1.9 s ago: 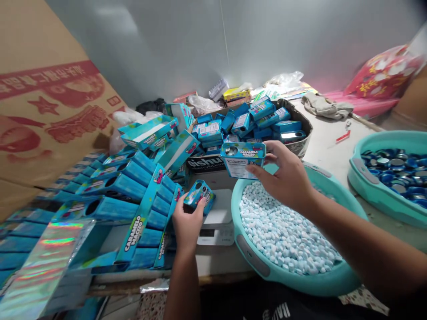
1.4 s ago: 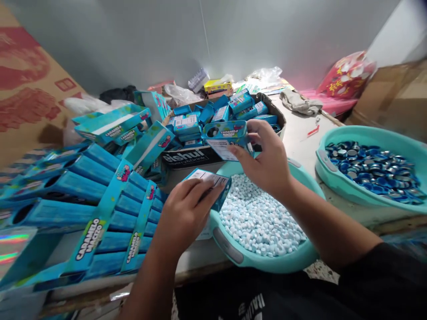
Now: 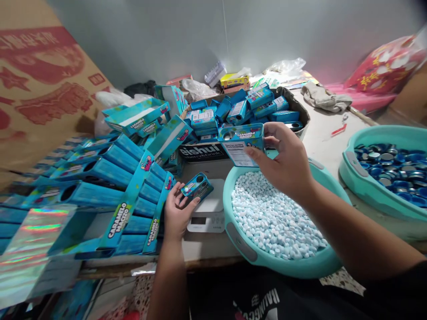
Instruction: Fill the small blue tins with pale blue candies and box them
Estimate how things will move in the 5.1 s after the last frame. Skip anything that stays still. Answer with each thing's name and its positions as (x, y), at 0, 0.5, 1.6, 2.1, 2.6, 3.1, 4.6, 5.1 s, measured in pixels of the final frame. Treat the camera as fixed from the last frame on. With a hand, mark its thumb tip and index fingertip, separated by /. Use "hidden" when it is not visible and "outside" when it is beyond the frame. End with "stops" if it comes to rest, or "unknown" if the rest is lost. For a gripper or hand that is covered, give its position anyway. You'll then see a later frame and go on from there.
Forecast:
small blue candy tin: (242, 144) (240, 145) (242, 145) (240, 146) (234, 151) (194, 166) (231, 169) (245, 165)
left hand: (198, 197)/(180, 183) (202, 196)/(192, 188) (201, 193)/(192, 189) (191, 192)/(191, 192) (180, 190)/(180, 183) (173, 157)/(191, 160) (180, 165)/(195, 167) (180, 166)/(193, 166)
right hand: (248, 149)/(255, 136) (246, 150)/(253, 137) (248, 149)/(254, 136) (245, 150)/(251, 138) (240, 158)/(243, 143) (203, 166)/(193, 157) (233, 175)/(229, 156) unknown

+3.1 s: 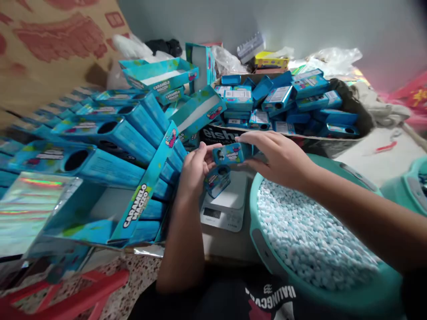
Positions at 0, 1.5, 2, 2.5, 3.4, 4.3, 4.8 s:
small blue candy tin: (218, 181) (218, 181) (218, 181) (222, 174) (244, 157) (219, 174) (216, 167)
small blue candy tin: (233, 155) (280, 170) (294, 167) (306, 165) (307, 164) (308, 170) (301, 169)
left hand: (207, 136)/(221, 144) (209, 148)/(223, 154) (210, 150)/(220, 153) (231, 181)/(226, 158) (264, 182)/(273, 173) (229, 180)/(222, 158) (226, 174)/(209, 152)
right hand: (244, 157)/(234, 143) (282, 178)/(282, 152) unknown

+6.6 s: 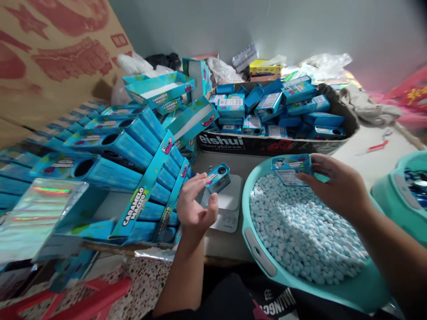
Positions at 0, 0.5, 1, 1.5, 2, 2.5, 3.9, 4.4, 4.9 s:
small blue candy tin: (292, 169) (234, 161) (225, 167) (240, 159) (294, 168) (287, 173) (284, 170) stops
left hand: (211, 195)/(206, 183) (208, 184)/(206, 173) (209, 183)/(209, 173) (209, 184)/(209, 175) (194, 181)/(204, 171) (193, 181)/(204, 172) (226, 192)/(215, 168) (182, 190)/(189, 167) (190, 186)/(191, 166)
right hand: (297, 173)/(302, 160) (241, 164)/(235, 151) (237, 168)/(223, 163) (248, 165)/(246, 149) (299, 174)/(308, 157) (290, 177)/(296, 161) (288, 174)/(292, 162) stops

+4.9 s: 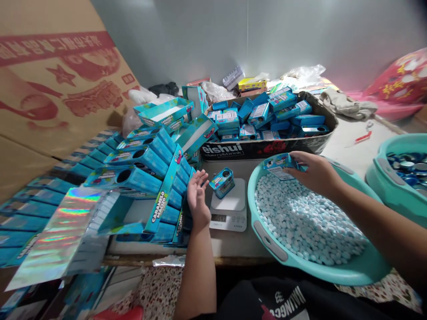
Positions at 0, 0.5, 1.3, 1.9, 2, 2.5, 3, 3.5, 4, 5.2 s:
small blue candy tin: (222, 182) (221, 193) (99, 197) (124, 198) (120, 198) (126, 197) stops
small blue candy tin: (280, 166) (284, 167) (228, 177) (230, 184) (231, 184) (230, 183) (230, 183) (230, 182) (230, 182) (331, 179)
left hand: (201, 189)/(200, 173) (223, 203)/(211, 192) (99, 196)/(84, 177) (95, 174)/(65, 185) (100, 175)/(70, 172) (45, 177)/(90, 160) (20, 284)/(36, 246) (129, 251)/(126, 255) (132, 250)/(128, 255) (271, 149)/(288, 160)
right hand: (285, 169)/(286, 156) (287, 168)/(289, 155) (236, 175)/(232, 166) (234, 195)/(232, 183) (236, 198)/(226, 178) (239, 189)/(224, 173) (238, 193)/(224, 170) (237, 195)/(232, 165) (237, 193)/(235, 167) (336, 177)/(325, 166)

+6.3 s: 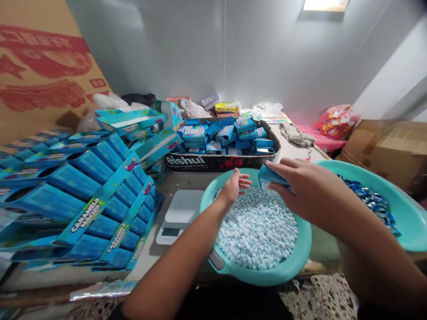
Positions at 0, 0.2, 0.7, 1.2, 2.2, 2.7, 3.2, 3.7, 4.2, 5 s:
small blue candy tin: (272, 178) (255, 204) (256, 191) (269, 187) (251, 193) (248, 186) (249, 179) (214, 174) (180, 201) (180, 201)
left hand: (237, 169)/(250, 179) (235, 169)/(250, 180) (233, 169)/(251, 181) (239, 169)/(255, 185) (242, 172)/(255, 184) (244, 176)/(254, 188) (243, 173)/(252, 190) (215, 172)/(210, 159) (159, 205)/(149, 193) (143, 280)/(151, 271)
right hand: (264, 187)/(259, 172) (264, 205)/(260, 203) (264, 196)/(261, 198) (267, 195)/(263, 187) (263, 194)/(257, 195) (263, 193)/(258, 194) (256, 185)/(257, 183) (225, 172)/(220, 163) (228, 224)/(225, 208) (231, 188)/(232, 188)

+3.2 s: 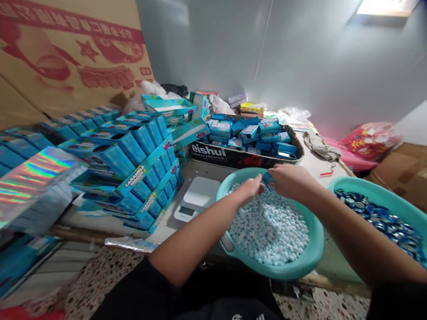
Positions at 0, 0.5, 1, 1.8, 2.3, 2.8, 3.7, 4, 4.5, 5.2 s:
small blue candy tin: (268, 180) (237, 168) (201, 186) (201, 186) (201, 186) (243, 172) (250, 196) (250, 196) (252, 191) (246, 189)
handful of pale blue candies: hidden hidden hidden hidden hidden (250, 209) (261, 179) (262, 180) (263, 176) hidden
left hand: (262, 173)/(268, 191) (241, 164)/(237, 153) (186, 184)/(178, 173) (161, 244)/(169, 239) (183, 215)/(173, 201) (243, 175)/(233, 166) (257, 203)/(253, 192) (258, 203)/(252, 192) (257, 200)/(250, 189) (253, 193)/(245, 185)
right hand: (274, 186)/(275, 185) (248, 168)/(244, 158) (240, 217)/(238, 202) (249, 184)/(250, 185) (236, 201)/(236, 188) (245, 217)/(244, 211) (260, 164)/(266, 169) (262, 167)/(266, 169) (269, 165)/(262, 170) (259, 183)/(257, 190)

